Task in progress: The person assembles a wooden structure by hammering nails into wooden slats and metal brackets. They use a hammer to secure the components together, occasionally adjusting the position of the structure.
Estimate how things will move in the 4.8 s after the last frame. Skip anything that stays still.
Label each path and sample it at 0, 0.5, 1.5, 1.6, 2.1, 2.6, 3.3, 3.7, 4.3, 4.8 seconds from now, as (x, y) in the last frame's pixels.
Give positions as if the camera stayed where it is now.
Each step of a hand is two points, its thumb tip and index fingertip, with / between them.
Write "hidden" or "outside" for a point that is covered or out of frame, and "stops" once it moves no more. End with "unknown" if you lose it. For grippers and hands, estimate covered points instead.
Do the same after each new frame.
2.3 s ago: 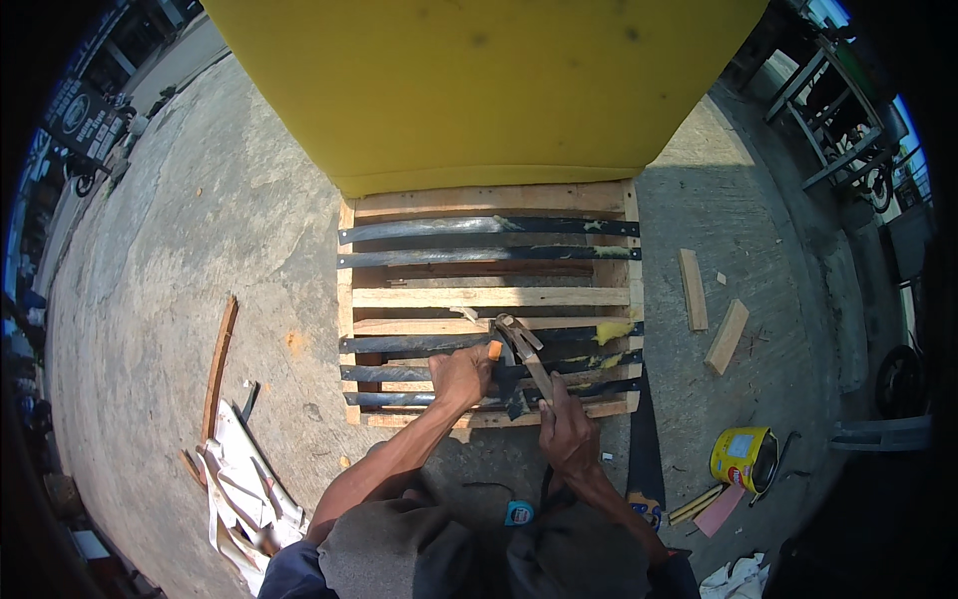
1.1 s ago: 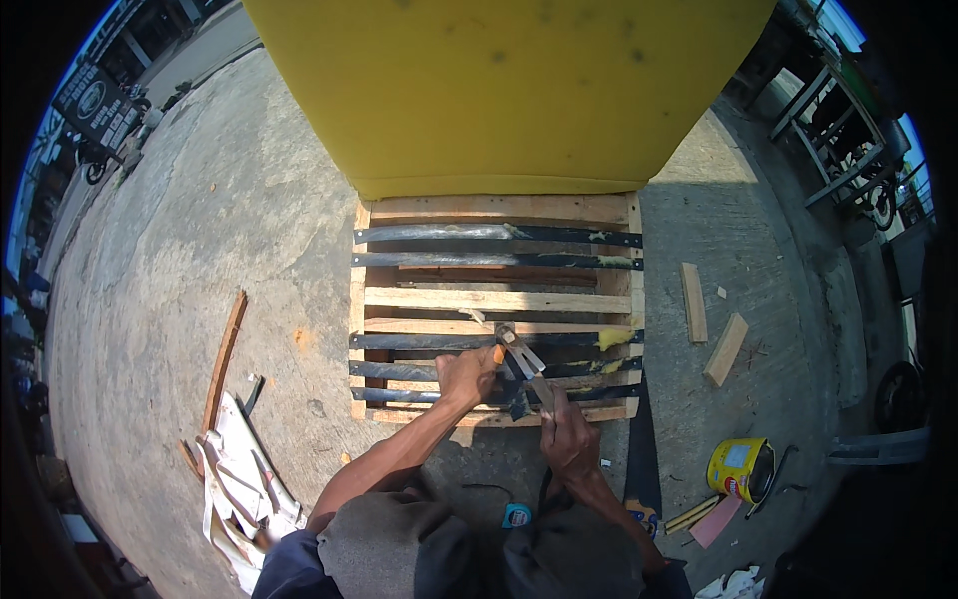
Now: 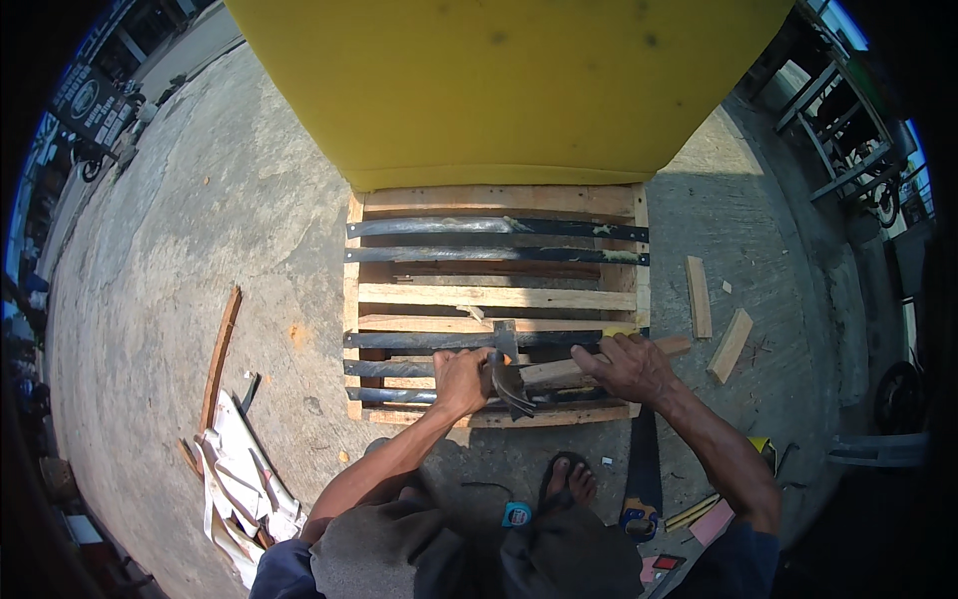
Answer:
claw hammer with wooden handle: (560, 371) (562, 360) (639, 584) (636, 581) (669, 573) stops
short black rubber strap: (507, 353) (513, 380) (484, 358) (491, 355) (552, 333) (549, 332) (548, 329) (551, 334) (547, 336) (545, 339)
left hand: (497, 364)/(499, 365) (497, 364)/(496, 373) (486, 425)/(510, 395) (497, 424)/(518, 396) (549, 396)/(567, 354) (542, 398)/(567, 362) (549, 402)/(565, 374) (528, 409)/(554, 392) (535, 405)/(558, 374) (528, 404)/(552, 386)
right hand: (596, 356)/(578, 341) (580, 384)/(583, 356) (622, 586)/(632, 591) (629, 580)/(649, 583) (567, 379)/(580, 363) (560, 382)/(556, 395) (581, 380)/(580, 385) (557, 357)/(566, 368) (558, 366)/(555, 367) (582, 370)/(582, 371)

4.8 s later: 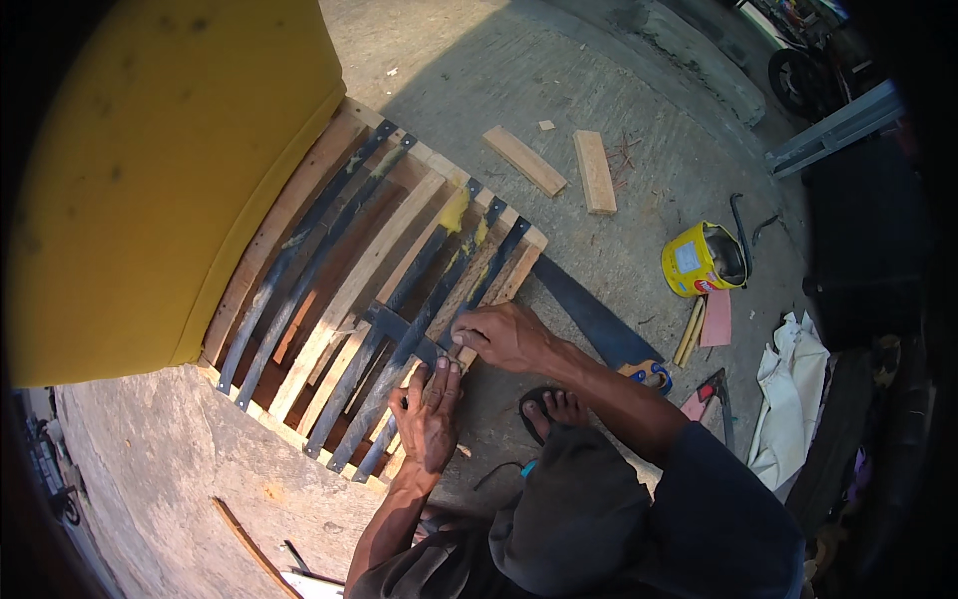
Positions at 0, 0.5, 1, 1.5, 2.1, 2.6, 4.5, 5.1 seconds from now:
pincers with long yellowish handles: (692, 328) (692, 328) (692, 328) (692, 328) (692, 328) (692, 328) (506, 390) (502, 401)
left hand: (452, 396)/(453, 367) (455, 398)/(457, 368) (452, 405)/(461, 369) (454, 407)/(460, 368) (456, 408)/(461, 367) (445, 398)/(451, 367) (456, 385)/(455, 337) (460, 395)/(458, 347)
right hand: (461, 336)/(465, 333) (582, 234)/(591, 233) (460, 353)/(457, 346) (458, 353)/(453, 347) (461, 358)/(455, 356) (481, 359)/(478, 353) (527, 417)/(521, 385) (513, 418)/(522, 403)

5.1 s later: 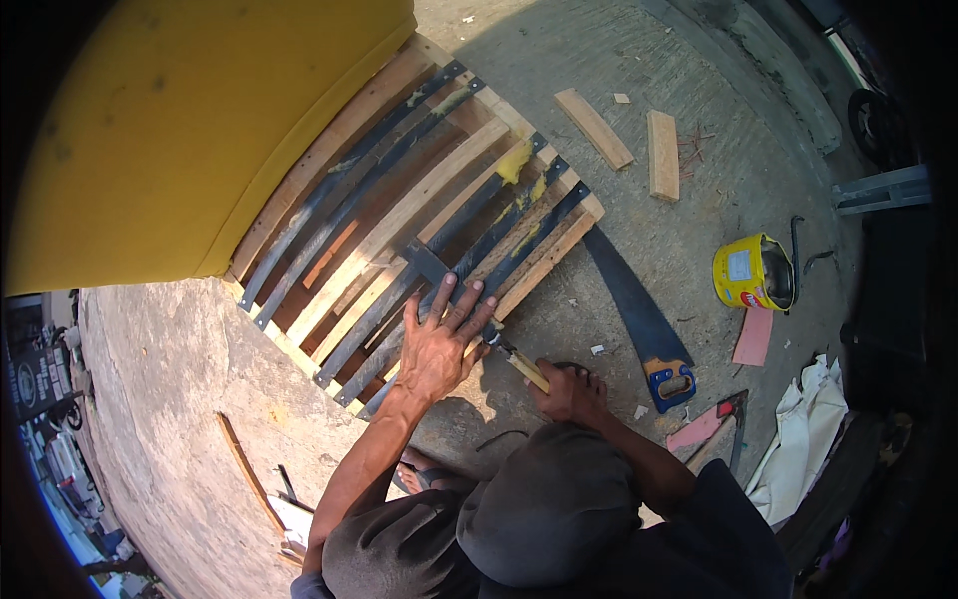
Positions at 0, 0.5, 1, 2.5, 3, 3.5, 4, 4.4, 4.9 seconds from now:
claw hammer with wooden handle: (711, 440) (711, 440) (711, 440) (711, 440) (708, 438) (702, 367) (561, 364) (548, 361) (544, 356)
pincers with long yellowish handles: (525, 367) (533, 351) (537, 348) (528, 361) stops
left hand: (485, 351)/(493, 302) (489, 341)/(497, 294) (489, 337)/(497, 290) (540, 406)/(555, 384) (480, 321)/(480, 318) stops
right hand: (532, 386)/(545, 374) (531, 365)/(543, 347) (521, 371)/(548, 344) (578, 407)/(585, 369) (704, 433)/(711, 440) (693, 366)/(700, 361) (564, 386)/(574, 348) (558, 384)/(564, 347) (556, 385)/(560, 348)

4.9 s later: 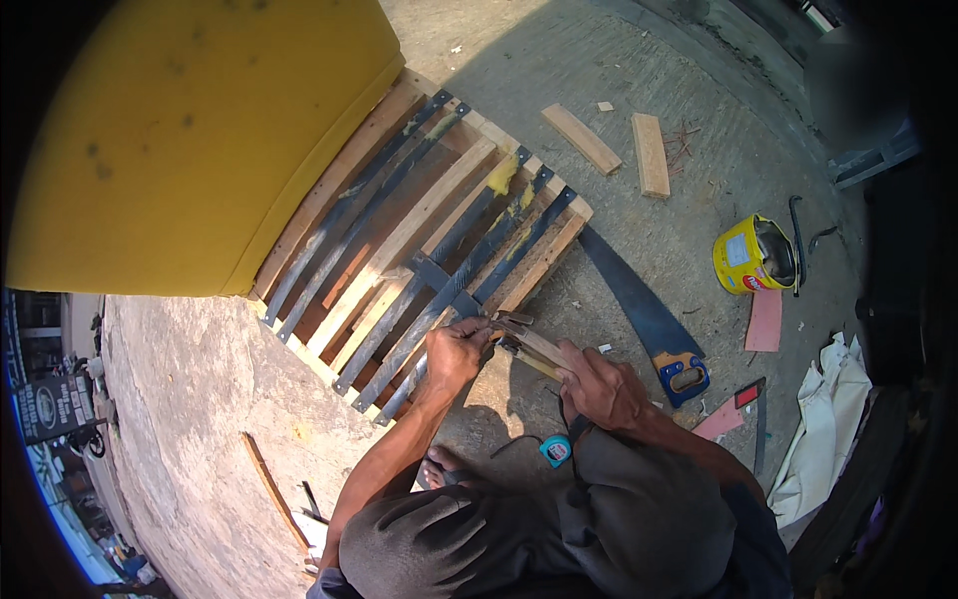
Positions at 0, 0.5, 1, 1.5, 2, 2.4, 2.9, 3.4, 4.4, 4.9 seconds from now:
claw hammer with wooden handle: (545, 350) (571, 351) (548, 357) (561, 357) (549, 358) (541, 348) (659, 357) (672, 356) stops
left hand: (486, 327)/(488, 319) (466, 335)/(475, 307) (464, 341)/(474, 311) (466, 340)/(477, 309) (465, 341)/(477, 310) (463, 336)/(474, 307) (473, 355)/(450, 329) (464, 353)/(443, 336) (485, 348)/(485, 341) (473, 331)/(483, 324)
right hand: (562, 381)/(563, 344) (579, 378)/(585, 343) (563, 382)/(562, 346) (565, 376)/(565, 341) (564, 377)/(561, 340) (562, 374)/(557, 340) (656, 346)/(661, 338) (706, 204)/(716, 196) (524, 347)/(523, 327) (672, 370)/(680, 351)

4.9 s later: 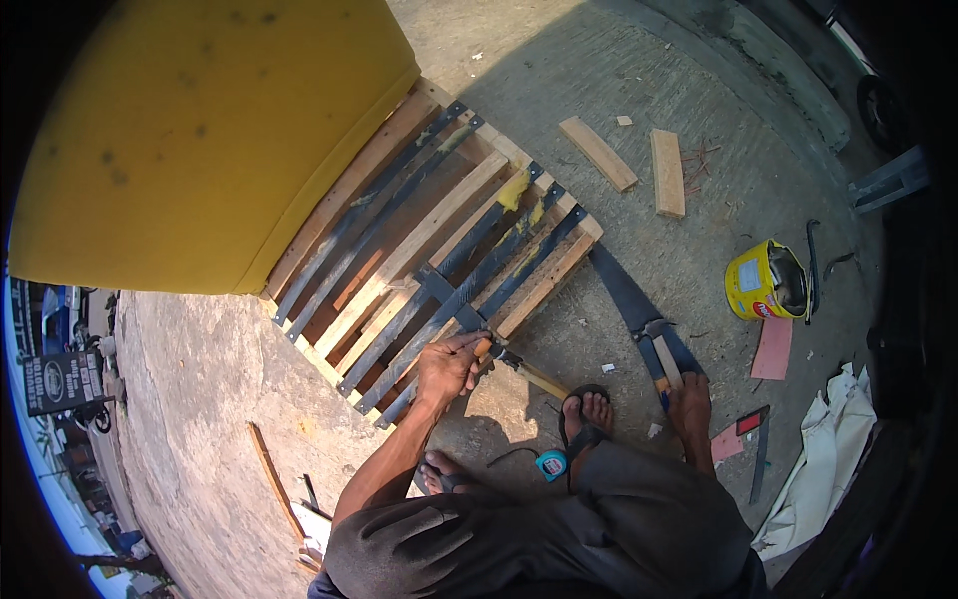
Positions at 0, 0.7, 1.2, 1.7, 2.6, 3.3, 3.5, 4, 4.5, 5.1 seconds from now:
claw hammer with wooden handle: (672, 373) (550, 378) (548, 370) (555, 366) (552, 361) (550, 365) (556, 375) (574, 376) (545, 366) (725, 368)
left hand: (477, 342)/(488, 336) (478, 354)/(481, 344) (485, 350)/(489, 344) (488, 349)/(492, 343) (489, 347)/(493, 343) (463, 350)/(469, 324) (463, 351)/(472, 323) (463, 351)/(472, 321) (459, 348)/(472, 321) (450, 353)/(464, 320)
right hand: (675, 393)/(685, 374) (575, 403)/(563, 360) (585, 399)/(566, 360) (584, 394)/(567, 357) (579, 391)/(569, 353) (583, 391)/(561, 355) (583, 390)/(562, 358) (580, 387)/(567, 349) (574, 390)/(556, 355) (665, 386)/(690, 356)

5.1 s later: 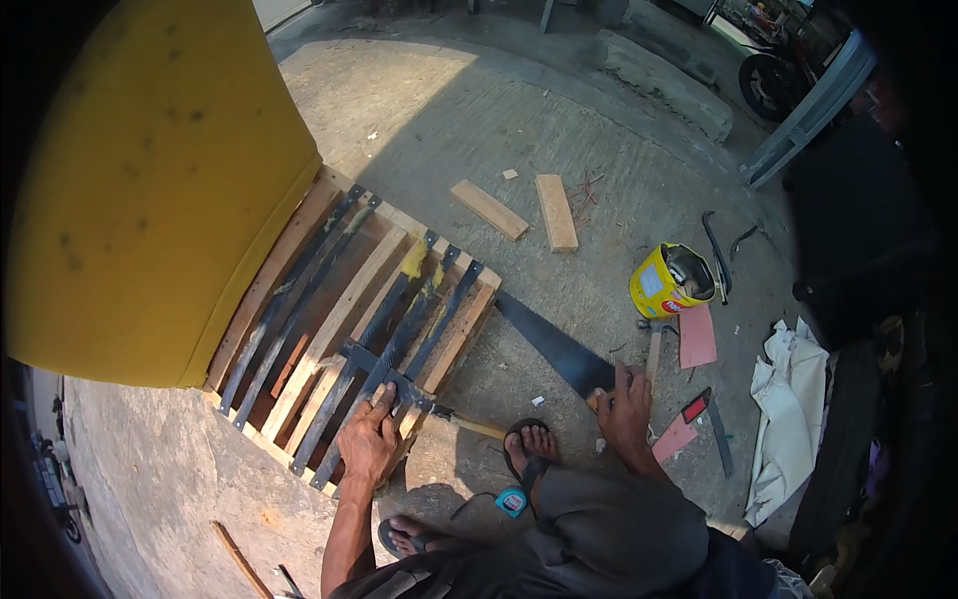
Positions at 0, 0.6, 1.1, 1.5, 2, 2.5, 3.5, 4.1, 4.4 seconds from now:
pincers with long yellowish handles: (474, 427) (465, 411) (553, 375) stops
slim utility knife: hidden (723, 283) (723, 283) (718, 287) (652, 291) (470, 303) (332, 485) stops
wooden chair frame with yellow foam back: (293, 307) (293, 307) (284, 310) (247, 342) (248, 362) (275, 340) (276, 299) (282, 312) (278, 310)
left hand: (387, 418)/(392, 386) (380, 431)/(374, 405) (390, 469)/(348, 428) (319, 515)/(287, 467) (233, 561)/(218, 556) (231, 481)/(237, 487) (235, 468)/(249, 478) stops
right hand: (597, 401)/(612, 368) (479, 420)/(464, 403) (677, 338)/(675, 345) (713, 300)/(727, 290) (725, 286)/(722, 293) (511, 308)/(498, 297) (357, 458)/(338, 462) (362, 457)/(343, 460) (364, 452)/(339, 460)

